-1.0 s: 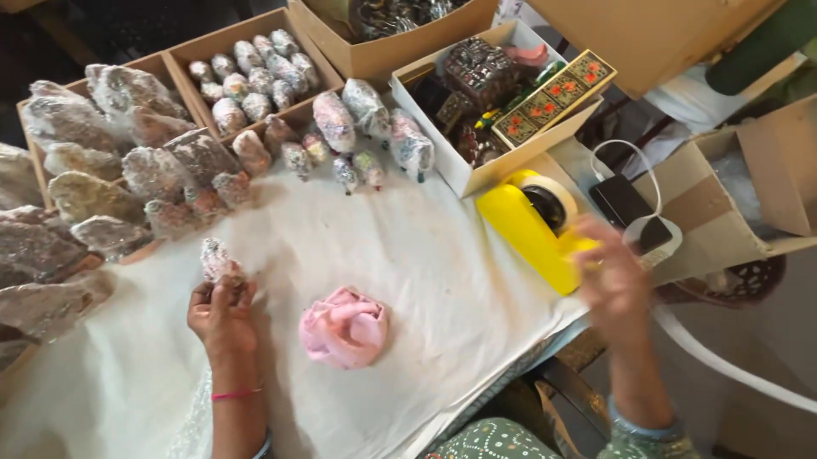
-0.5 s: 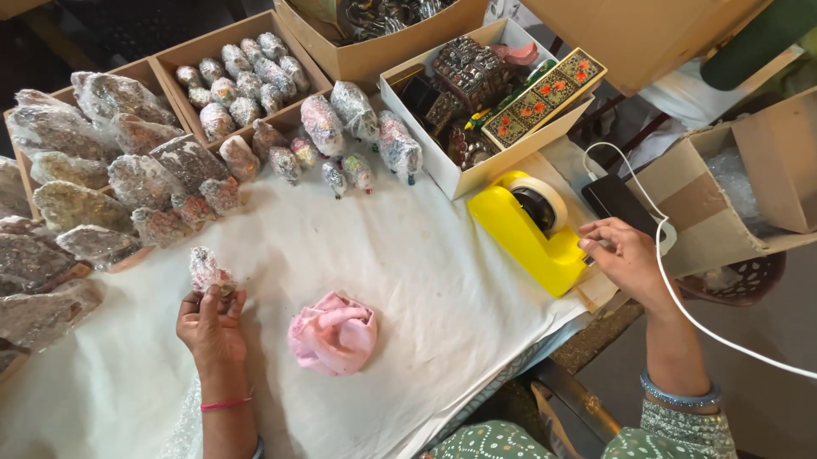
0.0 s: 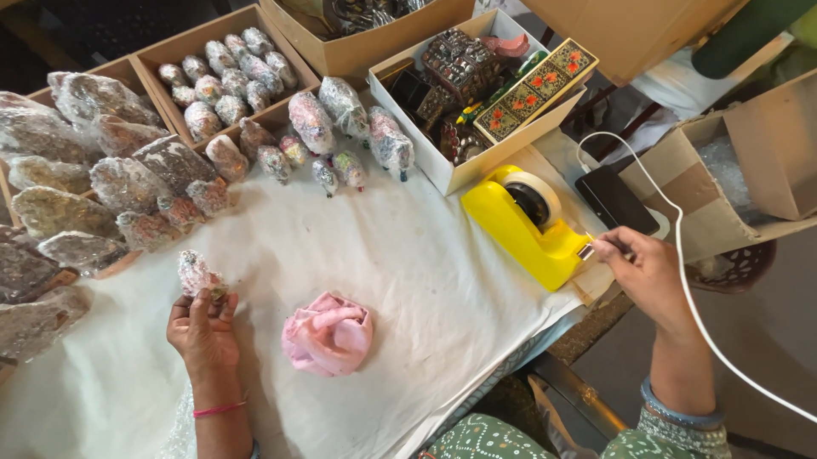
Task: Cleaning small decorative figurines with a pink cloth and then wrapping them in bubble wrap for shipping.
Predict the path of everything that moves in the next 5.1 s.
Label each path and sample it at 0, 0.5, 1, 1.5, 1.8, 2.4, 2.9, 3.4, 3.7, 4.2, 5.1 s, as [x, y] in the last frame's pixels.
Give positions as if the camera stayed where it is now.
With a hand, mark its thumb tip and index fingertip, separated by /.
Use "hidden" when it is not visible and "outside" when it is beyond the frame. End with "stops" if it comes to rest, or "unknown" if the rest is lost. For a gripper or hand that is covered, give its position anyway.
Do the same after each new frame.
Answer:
small bubble-wrapped figurine: [198, 277] [198, 276] [198, 245] [174, 256] [198, 247] [190, 254] [191, 247] [191, 242] [183, 244] [186, 241] [190, 252]
left hand: [201, 291]/[195, 289] [200, 288]/[196, 287] [207, 263]/[205, 263] [180, 270]/[175, 269] [203, 260]/[192, 259] [200, 250]/[193, 257] [200, 253]/[190, 256] [200, 254]/[195, 250] [194, 256]/[192, 251] [195, 255]/[195, 247] [178, 264]/[190, 248]
right hand: [595, 245]/[595, 244] [603, 264]/[598, 267] unknown

